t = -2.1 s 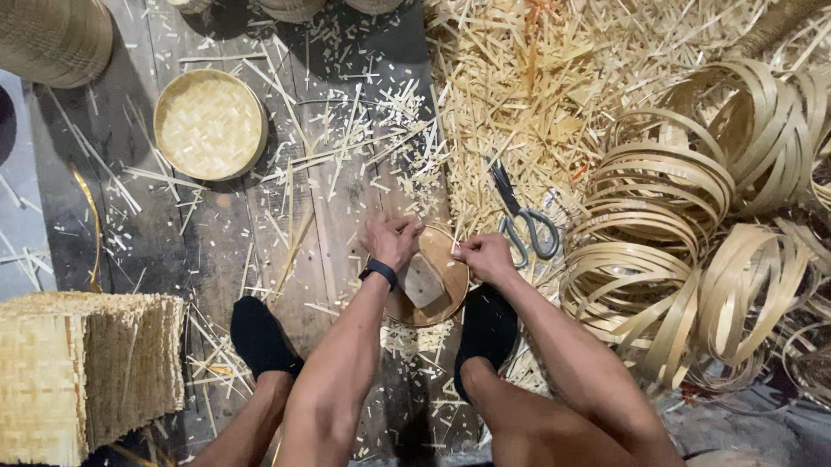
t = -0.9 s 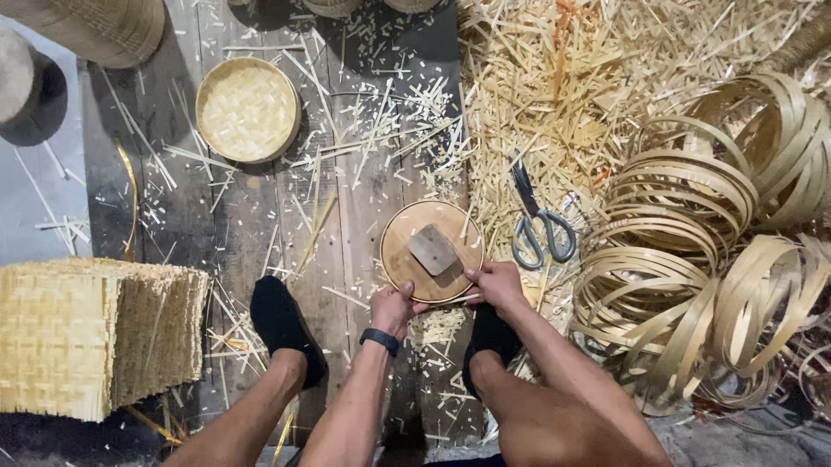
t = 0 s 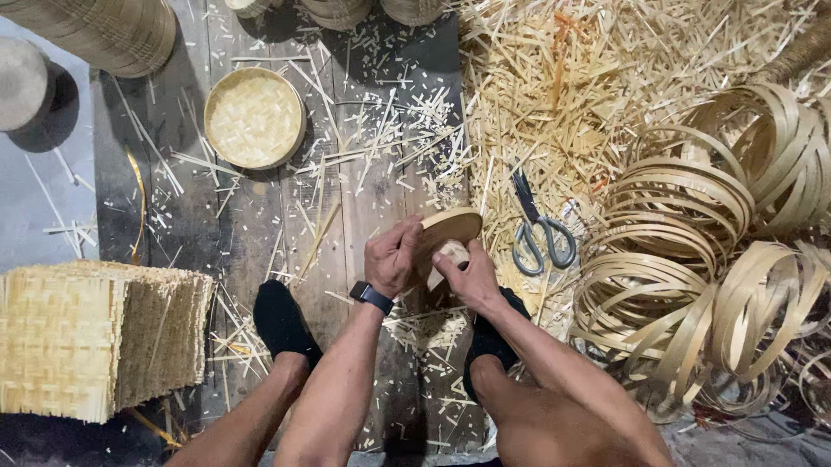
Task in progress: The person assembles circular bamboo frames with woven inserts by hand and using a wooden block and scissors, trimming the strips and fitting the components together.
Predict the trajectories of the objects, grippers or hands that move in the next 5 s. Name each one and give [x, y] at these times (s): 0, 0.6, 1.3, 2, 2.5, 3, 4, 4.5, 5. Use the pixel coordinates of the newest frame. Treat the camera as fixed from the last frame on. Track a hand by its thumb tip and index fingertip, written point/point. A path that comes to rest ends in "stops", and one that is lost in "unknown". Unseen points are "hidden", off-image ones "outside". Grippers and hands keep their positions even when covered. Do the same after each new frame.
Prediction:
round woven bamboo tray: [439, 228] [359, 243] [384, 247] [405, 253] [415, 257] [410, 259] [248, 97] [253, 104] [242, 99]
round wooden mold with block handle: [448, 244] [465, 261] [462, 274] [410, 242] stops
square woven bamboo sheet: [58, 344] [58, 344] [58, 344] [58, 344] [58, 344] [58, 344] [58, 344] [58, 344] [41, 320]
left hand: [415, 225]/[417, 215] [303, 218]/[303, 221] [338, 202]/[347, 212] [355, 271]/[342, 265] [373, 271]/[370, 269] [368, 270]/[352, 260] [269, 151]/[275, 135] [273, 158]/[282, 143] [167, 281]/[60, 258]
right hand: [435, 260]/[452, 255] [483, 277]/[480, 249] [482, 287]/[479, 280] [485, 278]/[479, 274] [399, 270]/[385, 241] [407, 272]/[407, 255] [490, 310]/[493, 305] [485, 309]/[489, 302] [479, 303]/[483, 301]

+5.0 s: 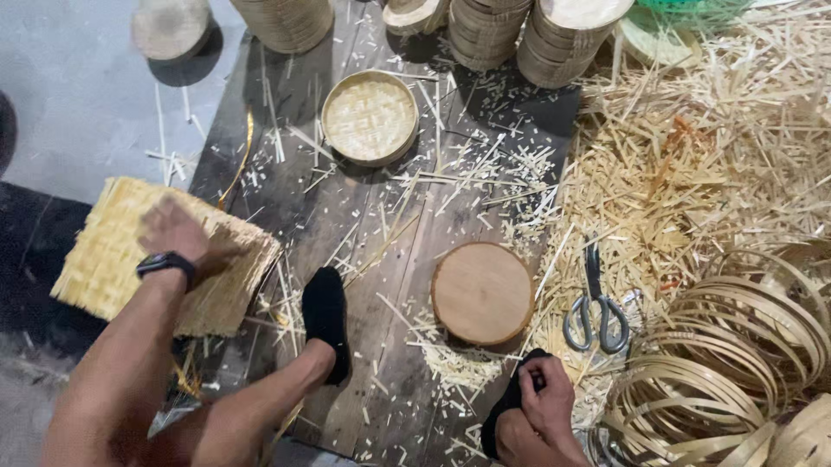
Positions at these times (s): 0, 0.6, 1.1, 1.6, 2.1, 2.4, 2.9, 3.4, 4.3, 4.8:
square woven bamboo sheet: [119, 249] [201, 230] [216, 217] [165, 176] [189, 182] [205, 207] [256, 141] [482, 300] [480, 297] [478, 291]
square woven bamboo sheet: hidden hidden hidden [216, 228] [238, 222] [237, 237] stops
left hand: [243, 251]/[164, 200] [239, 259]/[224, 247] [220, 235]/[218, 249] [146, 200]/[154, 198] [171, 184]/[167, 175] [171, 194]/[170, 197] [274, 224]/[288, 212] [452, 313]/[434, 285] [439, 297]/[418, 292] [463, 346]/[459, 351]
right hand: [522, 370]/[528, 369] [526, 362]/[532, 363] [525, 362]/[531, 363] [526, 360]/[531, 360] [526, 361]/[531, 363] [524, 360]/[530, 361] [533, 346]/[535, 346] [532, 318]/[537, 315] [531, 317]/[542, 314] [527, 312]/[539, 309]

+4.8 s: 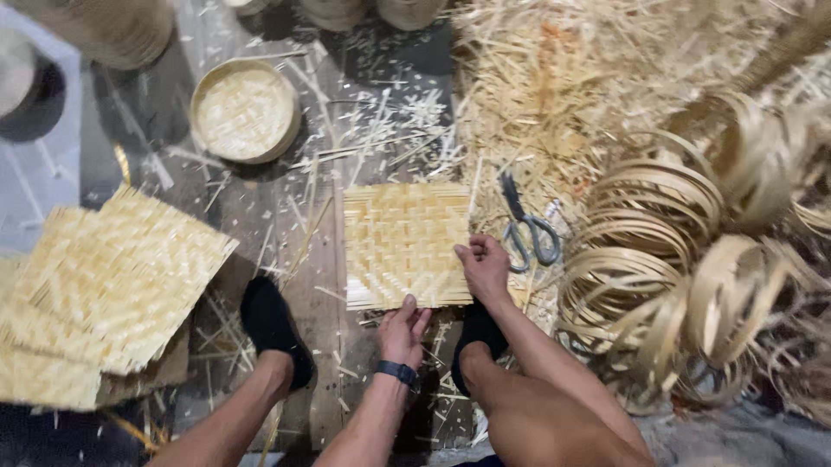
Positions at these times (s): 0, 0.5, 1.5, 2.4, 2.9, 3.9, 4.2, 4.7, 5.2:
bamboo ring: hidden [780, 310] [459, 370] outside [347, 296] [410, 239] [417, 251] stops
left hand: [408, 301]/[407, 307] [414, 290]/[417, 295] [413, 256]/[439, 251] [367, 275]/[380, 343] [255, 220]/[289, 222] [349, 236]/[347, 230] [368, 250]/[361, 243] [367, 246]/[359, 243] [372, 253]/[363, 249]
right hand: [455, 247]/[466, 241] [756, 294]/[791, 297] [570, 335]/[596, 284] [401, 357]/[431, 359] [389, 384]/[406, 362] [463, 231]/[471, 223] [466, 238]/[472, 225] stops

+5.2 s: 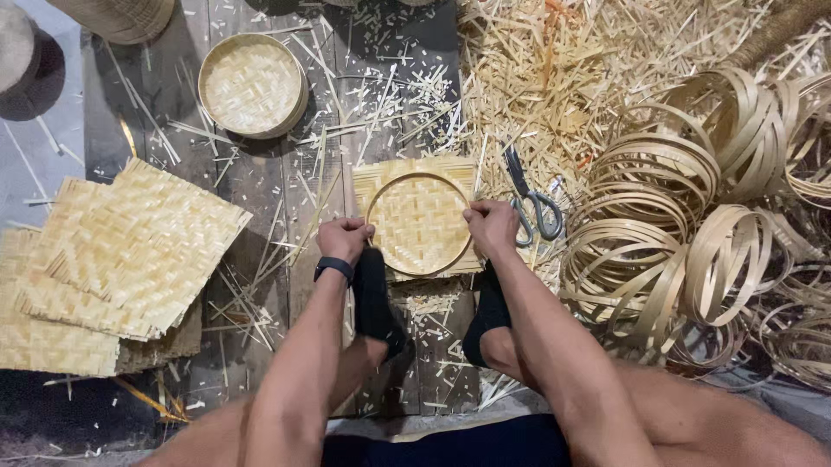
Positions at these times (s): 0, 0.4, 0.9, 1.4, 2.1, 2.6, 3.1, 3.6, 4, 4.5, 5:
square woven bamboo sheet: [417, 218] [417, 218] [417, 218] [448, 203] [459, 194] [464, 193] [448, 220] [432, 213] [432, 211] [433, 209] [434, 219]
bamboo ring: [418, 224] [419, 227] [424, 231] [438, 208] [450, 208] [458, 207] [449, 218] [433, 211] [433, 208] [434, 206] [435, 216]
left hand: [370, 228]/[361, 225] [373, 230]/[362, 226] [377, 217]/[369, 206] [427, 174]/[425, 171] [438, 162]/[438, 156] [443, 159]/[442, 157] [439, 157]/[439, 157] [433, 157]/[433, 164] [437, 157]/[435, 163] [442, 150]/[443, 151] [451, 152]/[435, 163]
right hand: [469, 211]/[473, 205] [468, 215]/[474, 209] [453, 236]/[468, 207] [410, 276]/[410, 232] [415, 259]/[416, 218] [416, 251]/[419, 225] [458, 158]/[459, 155] [457, 156]/[463, 160] [464, 151]/[475, 171] [465, 151]/[477, 151] [465, 155]/[477, 161]

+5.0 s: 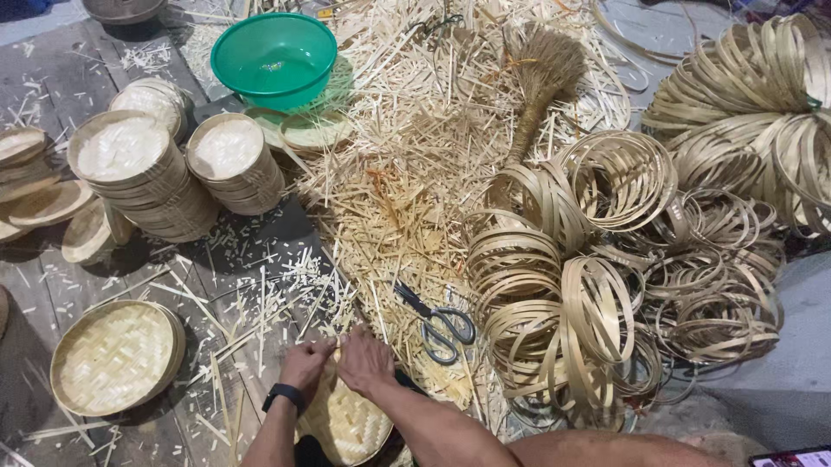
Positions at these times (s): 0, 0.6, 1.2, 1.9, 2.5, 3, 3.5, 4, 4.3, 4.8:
round wooden mold with block handle: hidden hidden hidden [340, 436] [333, 434] [332, 423] [341, 432] [343, 436] [341, 438] [357, 433]
square woven bamboo sheet: [345, 415] [343, 416] [345, 412] [340, 436] [333, 434] [332, 423] [341, 432] [343, 436] [341, 438] [354, 432]
large metal scissors: [436, 322] [436, 322] [436, 322] [421, 337] [455, 372] [428, 348] [411, 375] [413, 376] [407, 395] [406, 386]
left hand: [331, 340]/[323, 356] [289, 403]/[290, 421] [298, 424]/[288, 423] outside/[330, 466] [356, 433]/[310, 411] [355, 427]/[317, 406] [375, 438]/[326, 411] [367, 444]/[345, 417] [361, 454]/[344, 416] [378, 434]/[332, 412]
right hand: [342, 343]/[357, 339] [283, 398]/[314, 371] [348, 335]/[357, 307] [436, 365]/[443, 338] [462, 370]/[465, 366] [432, 368]/[443, 371] [387, 414]/[401, 412] [409, 407]/[427, 406] [412, 424]/[431, 431] [420, 390]/[425, 368]

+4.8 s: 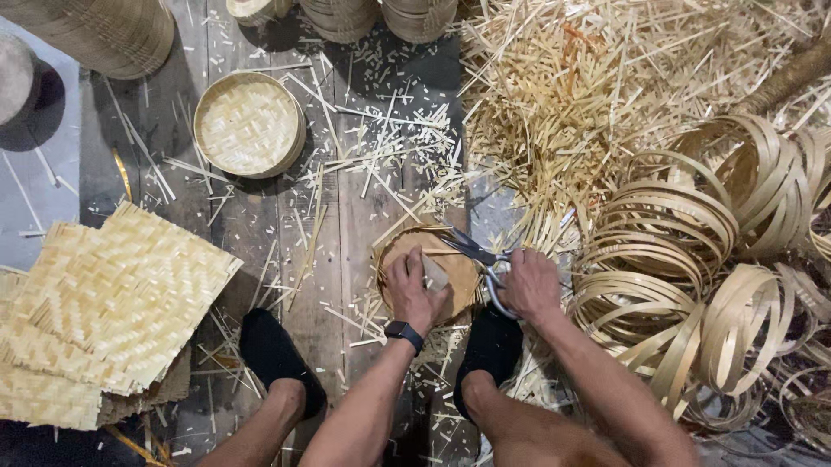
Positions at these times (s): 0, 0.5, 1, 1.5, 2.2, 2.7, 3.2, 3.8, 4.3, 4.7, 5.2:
round wooden mold with block handle: [428, 275] [425, 279] [415, 281] [418, 281] [418, 284] [415, 287] stops
square woven bamboo sheet: [426, 272] [424, 276] [415, 278] [417, 278] [416, 281] [415, 284] stops
large metal scissors: [488, 263] [484, 261] [484, 258] [489, 259] [471, 258] stops
left hand: [445, 287]/[417, 245] [432, 298]/[420, 247] [417, 305]/[423, 251] [424, 297]/[420, 249] [422, 300]/[432, 254] [424, 303]/[441, 274] [439, 298]/[408, 250] [421, 314]/[424, 258] [428, 282]/[415, 251] [427, 292]/[406, 246] [414, 304]/[417, 254]
right hand: [502, 277]/[519, 262] [504, 271]/[512, 253] [507, 269]/[514, 259] [510, 271]/[519, 255] [475, 270]/[499, 252] [485, 274]/[503, 254] [478, 271]/[505, 251] [489, 272]/[504, 259] [489, 267]/[507, 250] [490, 271]/[507, 266] [492, 272]/[502, 259]

